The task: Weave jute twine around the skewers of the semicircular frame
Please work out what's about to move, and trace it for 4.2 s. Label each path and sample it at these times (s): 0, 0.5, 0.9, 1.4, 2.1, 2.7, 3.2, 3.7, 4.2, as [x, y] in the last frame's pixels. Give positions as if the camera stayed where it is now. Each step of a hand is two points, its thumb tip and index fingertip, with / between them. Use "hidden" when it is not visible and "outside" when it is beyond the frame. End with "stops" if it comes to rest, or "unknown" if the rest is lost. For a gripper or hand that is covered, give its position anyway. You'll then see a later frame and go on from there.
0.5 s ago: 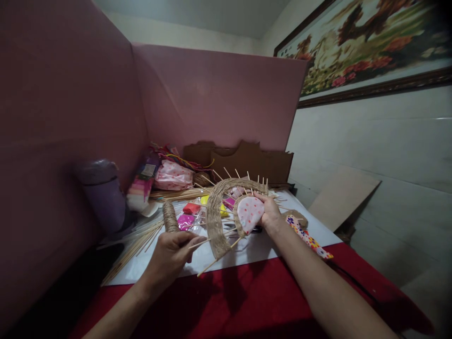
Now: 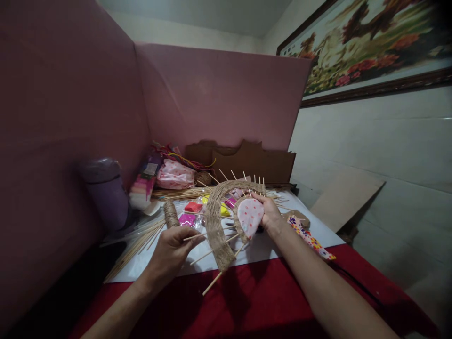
semicircular skewer frame woven with jute: [237, 216] [237, 221] [236, 225] [235, 228] [236, 233] [238, 239] [239, 243] [239, 246] [243, 250]
left hand: [204, 236]/[202, 242] [199, 233]/[192, 236] [197, 233]/[191, 239] [199, 235]/[188, 245] [199, 239]/[199, 243] [201, 239]/[201, 244] [193, 230]/[190, 234] [199, 236]/[183, 242] [199, 239]/[191, 242]

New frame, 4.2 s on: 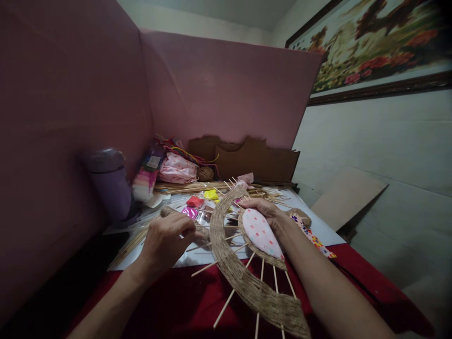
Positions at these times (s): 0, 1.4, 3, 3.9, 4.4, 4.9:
semicircular skewer frame woven with jute: [244, 245] [242, 241] [233, 239] [204, 231] [205, 230] [209, 226]
left hand: [202, 231]/[194, 234] [204, 233]/[207, 230] [207, 224]/[211, 226] [192, 227]/[185, 238] [193, 229]/[190, 236] [197, 224]/[190, 237]
right hand: [240, 206]/[237, 205] [239, 200]/[234, 199] [236, 199]/[236, 198] [207, 261]/[195, 260] [206, 266]/[194, 265] [202, 260]/[210, 263]

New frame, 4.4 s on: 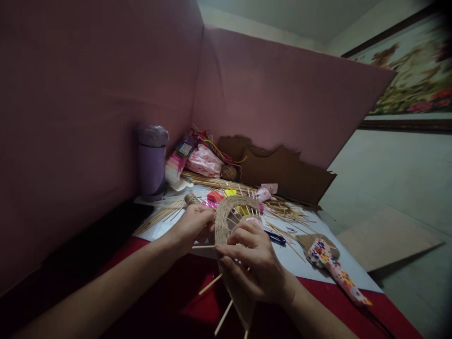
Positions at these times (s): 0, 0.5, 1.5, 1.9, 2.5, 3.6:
semicircular skewer frame woven with jute: [232, 223] [236, 220] [233, 219] [232, 219] [235, 217] [241, 211]
left hand: [218, 219]/[214, 225] [223, 214]/[215, 225] [222, 213]/[218, 224] [222, 214]/[218, 224] [229, 211]/[221, 219] [232, 230]/[234, 208]
right hand: [229, 258]/[217, 253] [224, 251]/[232, 257] [225, 250]/[232, 256] [229, 247]/[232, 255] [231, 244]/[231, 251] [237, 235]/[237, 244]

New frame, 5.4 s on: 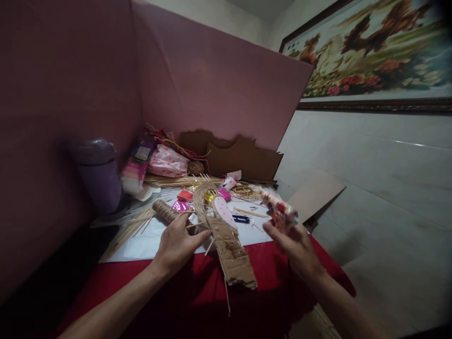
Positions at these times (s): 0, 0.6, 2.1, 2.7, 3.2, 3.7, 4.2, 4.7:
semicircular skewer frame woven with jute: [213, 210] [213, 209] [217, 217] [218, 219] [216, 216] stops
floral hot glue gun: [280, 210] [253, 234] [297, 210] [273, 239] [247, 253] [244, 250] stops
small cardboard scrap: [233, 256] [233, 257] [278, 212] [270, 219] stops
right hand: [263, 221]/[269, 223] [244, 258]/[246, 235] [280, 214]/[287, 214] [269, 250]/[267, 258] [241, 268]/[234, 264] [239, 262]/[233, 259] [238, 261]/[232, 259] [237, 258]/[235, 259]

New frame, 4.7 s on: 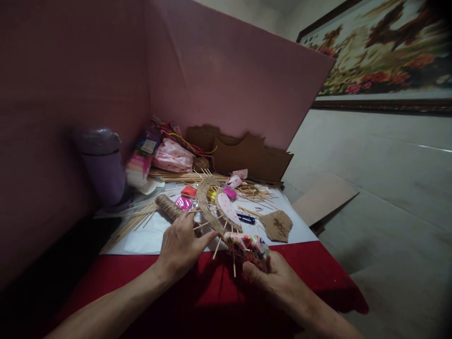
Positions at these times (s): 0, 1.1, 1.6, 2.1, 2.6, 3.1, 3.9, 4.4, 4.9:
floral hot glue gun: [249, 250] [251, 252] [276, 249] [301, 226] [288, 239] stops
left hand: [213, 229]/[201, 221] [213, 229]/[201, 219] [213, 229]/[200, 219] [213, 228]/[200, 218] [213, 228]/[201, 213] [213, 230]/[202, 218] [214, 225]/[211, 227] stops
right hand: [241, 263]/[238, 263] [245, 265]/[239, 266] [281, 265]/[261, 252] [293, 230]/[290, 224] [265, 236]/[256, 231] [229, 242]/[228, 240] [225, 244]/[226, 242] [226, 243]/[219, 242] [221, 249]/[220, 243]

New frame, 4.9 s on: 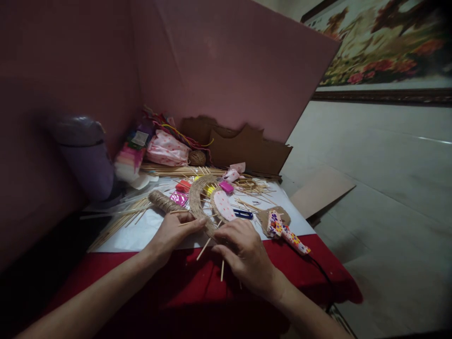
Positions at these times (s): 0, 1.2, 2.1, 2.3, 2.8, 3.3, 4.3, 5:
semicircular skewer frame woven with jute: [213, 210] [209, 213] [208, 213] [206, 210] [206, 213] stops
left hand: [209, 220]/[206, 226] [205, 217]/[190, 231] [203, 227]/[198, 228] [199, 224]/[196, 222] [200, 230]/[202, 222] [197, 232]/[199, 224] [199, 231]/[201, 224] [201, 233]/[201, 222]
right hand: [216, 245]/[214, 239] [210, 247]/[204, 246] [208, 238]/[203, 240] [205, 233]/[200, 236] [206, 233]/[203, 235] [203, 236]/[201, 238] [202, 247]/[196, 246] [204, 244]/[198, 249]

